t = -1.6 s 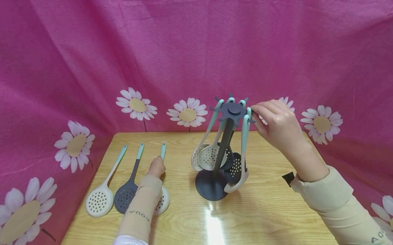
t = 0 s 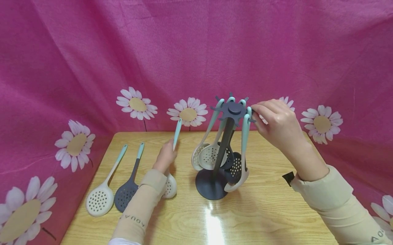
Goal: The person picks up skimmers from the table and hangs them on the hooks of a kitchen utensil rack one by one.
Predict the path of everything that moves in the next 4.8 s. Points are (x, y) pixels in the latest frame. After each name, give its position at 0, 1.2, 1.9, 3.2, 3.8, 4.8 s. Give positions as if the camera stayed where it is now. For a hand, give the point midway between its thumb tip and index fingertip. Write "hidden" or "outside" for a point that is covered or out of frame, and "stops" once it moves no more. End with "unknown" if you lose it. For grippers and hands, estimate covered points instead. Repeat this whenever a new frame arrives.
white skimmer with mint handle: (174, 151) (184, 131) (187, 131) (193, 137) (198, 140) (204, 142)
left hand: (178, 144) (189, 125) (192, 126) (198, 134) (200, 137) (208, 139)

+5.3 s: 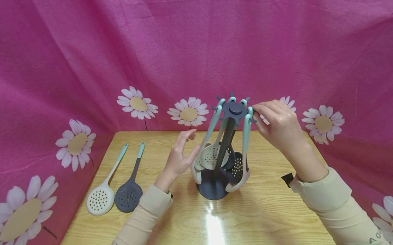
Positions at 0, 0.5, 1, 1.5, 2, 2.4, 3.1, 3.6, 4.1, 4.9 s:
dark gray skimmer with mint handle: (133, 178) (133, 178) (133, 178) (137, 166) (136, 167) (136, 167) (147, 160) (153, 148) (164, 139) (170, 142)
left hand: (199, 138) (173, 136) (156, 146) (150, 157) (146, 164) (145, 163) (152, 158) (159, 146) (168, 136) (175, 137)

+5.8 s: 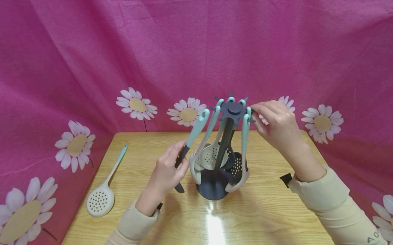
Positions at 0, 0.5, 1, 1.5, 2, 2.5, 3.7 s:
dark gray skimmer with mint handle: (182, 155) (188, 158) (193, 158) (198, 157) (201, 156) (203, 156) (205, 157)
left hand: (189, 148) (195, 151) (199, 152) (202, 153) (205, 152) (208, 152) (206, 157)

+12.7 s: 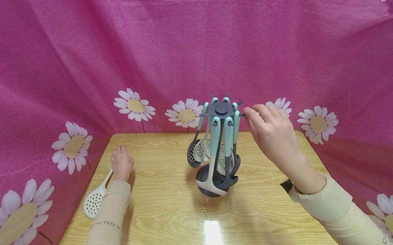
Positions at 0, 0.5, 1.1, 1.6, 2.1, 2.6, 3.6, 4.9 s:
white skimmer with mint handle: (104, 182) (104, 182) (105, 182) (105, 182) (107, 184) (119, 174) (147, 144) (174, 139)
left hand: (132, 151) (126, 160) (125, 164) (124, 166) (124, 166) (132, 164) (155, 142) (181, 135)

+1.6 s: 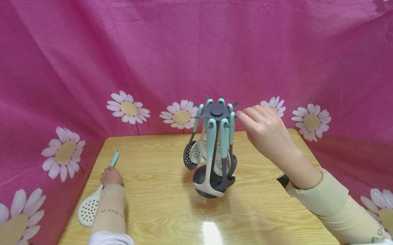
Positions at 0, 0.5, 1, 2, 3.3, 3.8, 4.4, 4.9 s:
white skimmer with mint handle: (100, 187) (102, 189) (114, 178) (142, 147) (169, 141) (175, 145) (180, 146) (185, 148)
left hand: (119, 170) (119, 170) (128, 167) (150, 144) (176, 138) (182, 142) (186, 144) (192, 145)

